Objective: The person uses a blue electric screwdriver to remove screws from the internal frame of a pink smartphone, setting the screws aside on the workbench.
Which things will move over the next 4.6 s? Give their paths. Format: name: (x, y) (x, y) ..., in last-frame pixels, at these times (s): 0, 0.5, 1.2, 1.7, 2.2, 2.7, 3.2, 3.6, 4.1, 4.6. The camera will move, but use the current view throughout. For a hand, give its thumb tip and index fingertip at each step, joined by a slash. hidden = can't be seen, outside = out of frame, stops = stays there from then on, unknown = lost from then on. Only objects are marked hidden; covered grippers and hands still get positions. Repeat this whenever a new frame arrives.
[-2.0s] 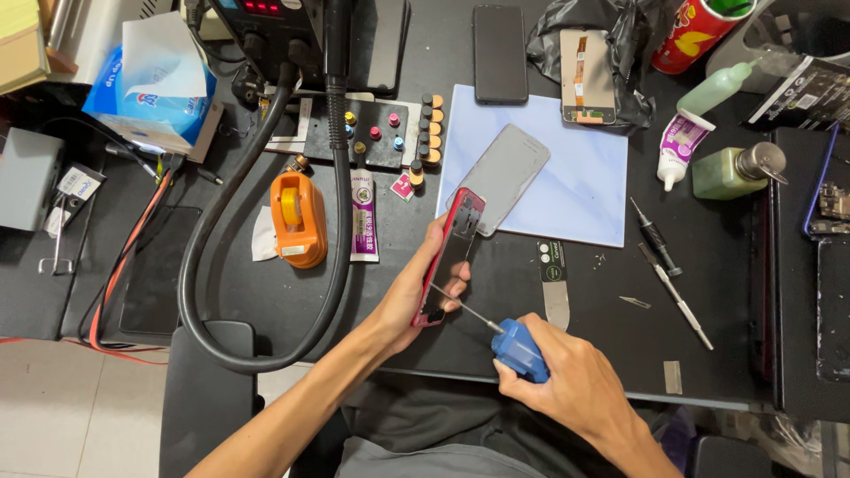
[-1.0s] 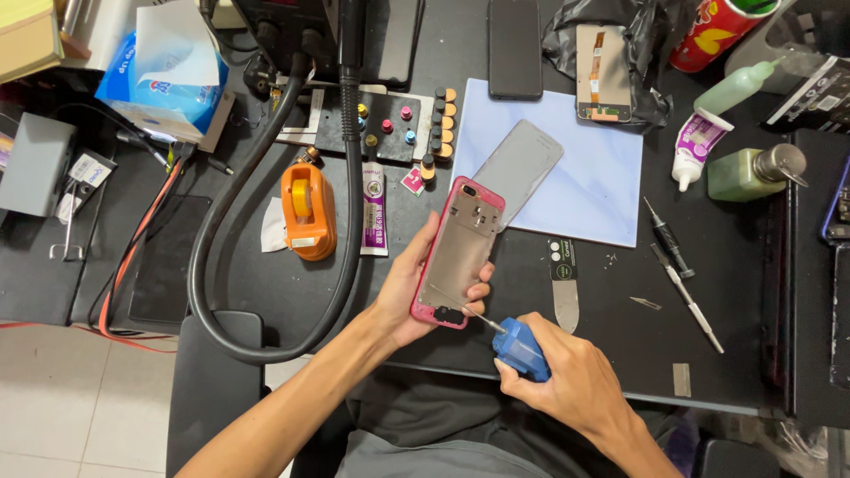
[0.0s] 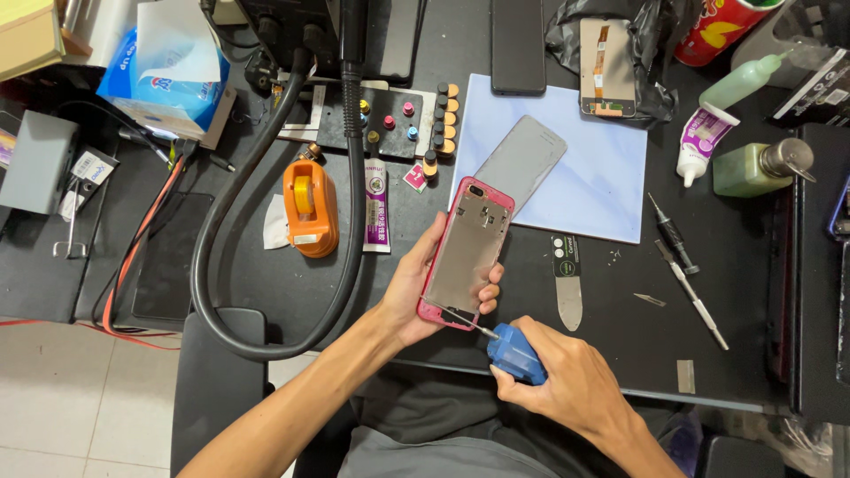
pink smartphone frame: (466, 254) (463, 250) (465, 251) (459, 247) (455, 237) (446, 234) (437, 228) (437, 228) (449, 234) (456, 238)
left hand: (439, 213)/(494, 243) (435, 210)/(489, 241) (439, 211)/(493, 242) (429, 204)/(490, 231) (429, 202)/(491, 217) (417, 200)/(481, 217) (404, 200)/(467, 211) (403, 199)/(467, 208) (420, 205)/(479, 217) (428, 212)/(483, 214)

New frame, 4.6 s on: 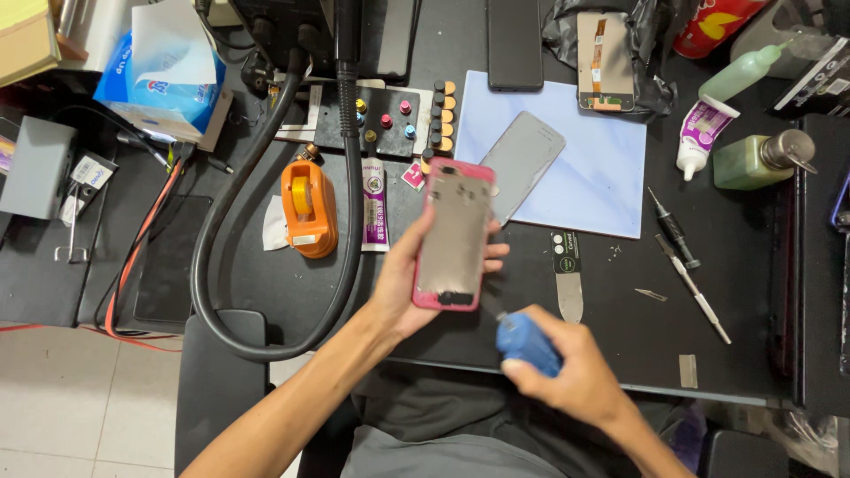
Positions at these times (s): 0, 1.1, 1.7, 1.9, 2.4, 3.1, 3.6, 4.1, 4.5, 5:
pink smartphone frame: (454, 235) (500, 322) (505, 326) (509, 328) (508, 346) (542, 388) (545, 335) (532, 335) (527, 345) (528, 346)
blue electric screwdriver: (527, 344) (540, 348) (543, 353) (544, 354) (552, 363) (593, 392) (589, 351) (575, 355) (568, 363) (569, 363)
left hand: (426, 210)/(481, 210) (485, 250)/(488, 251) (469, 235)/(469, 237) (467, 235)/(470, 237) (464, 234)/(467, 233) (378, 165)/(388, 181) (447, 231)/(440, 227) (481, 265)/(486, 249) (487, 266)/(494, 264) (481, 261)/(490, 261)
right hand: (508, 369)/(509, 334) (528, 328)/(496, 328) (528, 338)/(499, 332) (533, 343)/(502, 331) (539, 347)/(510, 351) (594, 376)/(550, 399) (572, 334)/(545, 344) (554, 337)/(530, 345) (548, 348)/(524, 354) (551, 346)/(526, 354)

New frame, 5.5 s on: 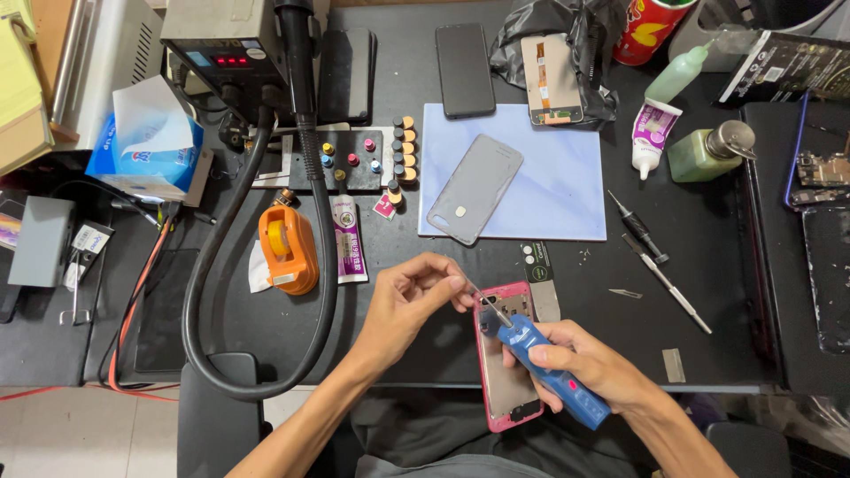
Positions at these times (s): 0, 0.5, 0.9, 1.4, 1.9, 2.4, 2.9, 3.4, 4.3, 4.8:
pink smartphone frame: (509, 357) (509, 355) (509, 348) (456, 245) (470, 332) (446, 311) (447, 316) (449, 316) (455, 320) (455, 320)
blue electric screwdriver: (551, 370) (553, 366) (553, 359) (581, 327) (556, 340) (518, 347) (497, 352) (497, 352) (497, 350) (510, 344)
left hand: (456, 279)/(462, 280) (443, 259)/(425, 274) (478, 302)/(487, 302) (442, 283)/(445, 244) (483, 332)/(506, 315) (473, 306)/(480, 290) (478, 303)/(472, 263) (477, 302)/(461, 248) (481, 308)/(475, 263) (482, 308)/(476, 267)
right hand: (533, 353)/(514, 367) (534, 347)/(516, 362) (538, 337)/(516, 354) (591, 298)/(545, 296) (550, 320)/(521, 314) (498, 360)/(508, 336) (475, 359)/(491, 329) (473, 362)/(488, 324) (473, 363)/(488, 327) (487, 357)/(509, 332)

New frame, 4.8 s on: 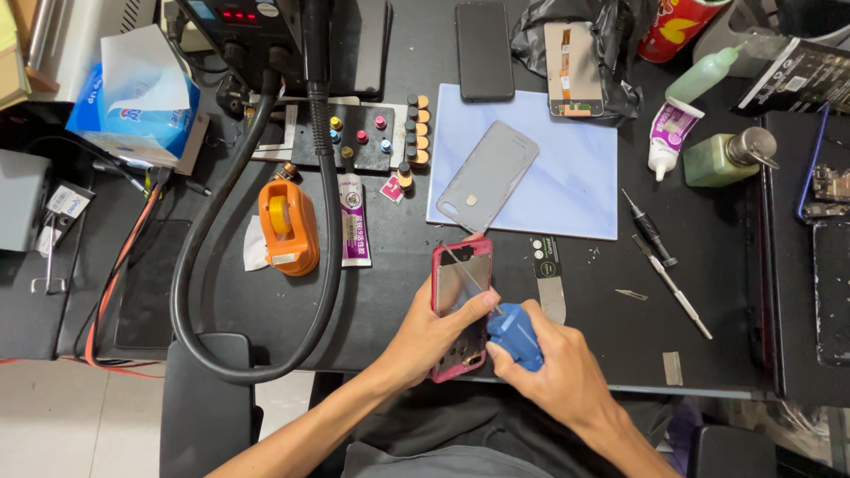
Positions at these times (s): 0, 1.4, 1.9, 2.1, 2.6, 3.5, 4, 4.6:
pink smartphone frame: (461, 309) (448, 313) (452, 321) (453, 323) (451, 321) (449, 317) stops
blue electric screwdriver: (515, 336) (527, 339) (534, 331) (527, 337) (532, 333) (527, 339) (523, 344) (532, 335)
left hand: (492, 299)/(485, 256) (482, 291)/(486, 274) (483, 297)/(490, 304) (481, 295)/(491, 308) (478, 289)/(487, 306) (478, 286)/(486, 290) stops
right hand: (491, 349)/(514, 324) (508, 360)/(526, 325) (516, 348)/(538, 320) (509, 357)/(532, 328) (514, 352)/(535, 322) (511, 361)/(529, 327) (506, 368)/(528, 339) (514, 354)/(531, 321)

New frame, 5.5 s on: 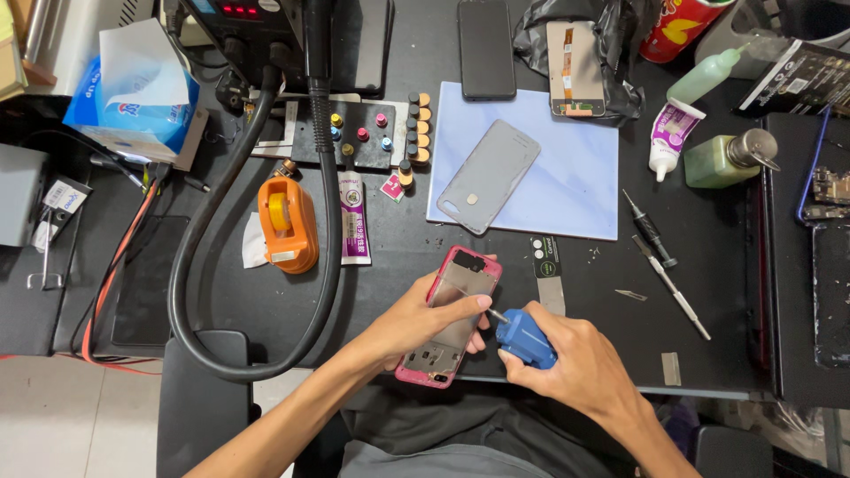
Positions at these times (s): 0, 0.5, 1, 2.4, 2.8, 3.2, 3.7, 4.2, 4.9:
pink smartphone frame: (449, 316) (448, 318) (448, 319) (505, 336) (510, 333) (507, 332) (506, 333) (500, 343) (495, 344)
blue electric screwdriver: (526, 337) (532, 331) (530, 335) (557, 353) (555, 348) (546, 345) (545, 346) (545, 351) (535, 353)
left hand: (485, 301)/(485, 298) (484, 303)/(485, 303) (486, 302)/(487, 301) (522, 285)/(517, 238) (527, 269)/(526, 268) (494, 252)/(489, 255) (481, 249)/(478, 250) (480, 249)/(477, 247) (470, 292)/(477, 267)
right hand: (508, 359)/(522, 322) (513, 350)/(532, 319) (510, 354)/(529, 325) (557, 342)/(517, 329) (536, 351)/(519, 333) (517, 356)/(510, 333) (517, 362)/(515, 336) (522, 366)/(513, 343) (510, 372)/(506, 350)

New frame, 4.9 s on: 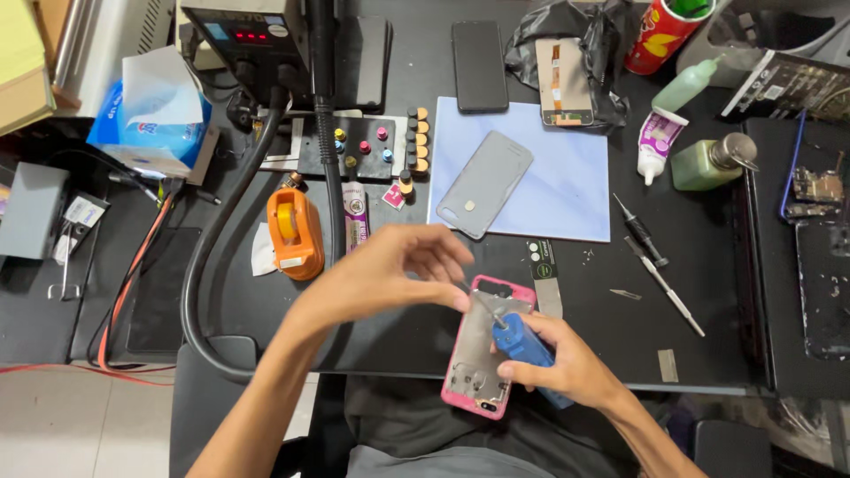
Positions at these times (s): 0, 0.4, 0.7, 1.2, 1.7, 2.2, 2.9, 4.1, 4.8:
pink smartphone frame: (489, 347) (505, 333) (508, 319) (514, 322) (475, 290) (455, 276) (454, 278) (455, 280) (460, 286)
blue electric screwdriver: (527, 353) (539, 340) (551, 330) (563, 338) (557, 330) (535, 325) (538, 323) (531, 332) (526, 335)
left hand: (459, 292)/(465, 270) (379, 208)/(378, 218) (416, 220)/(412, 218) (430, 243)/(430, 237) (458, 249)/(501, 296) (445, 240)/(476, 268) (445, 244)/(480, 260) (442, 243)/(479, 274) (447, 246)/(486, 283)
right hand: (503, 372)/(499, 352) (515, 361)/(517, 333) (530, 336)/(522, 324) (547, 341)/(532, 329) (535, 335)/(527, 301) (517, 341)/(530, 307) (518, 338)/(535, 311) (512, 346)/(527, 314) (510, 351)/(524, 321)

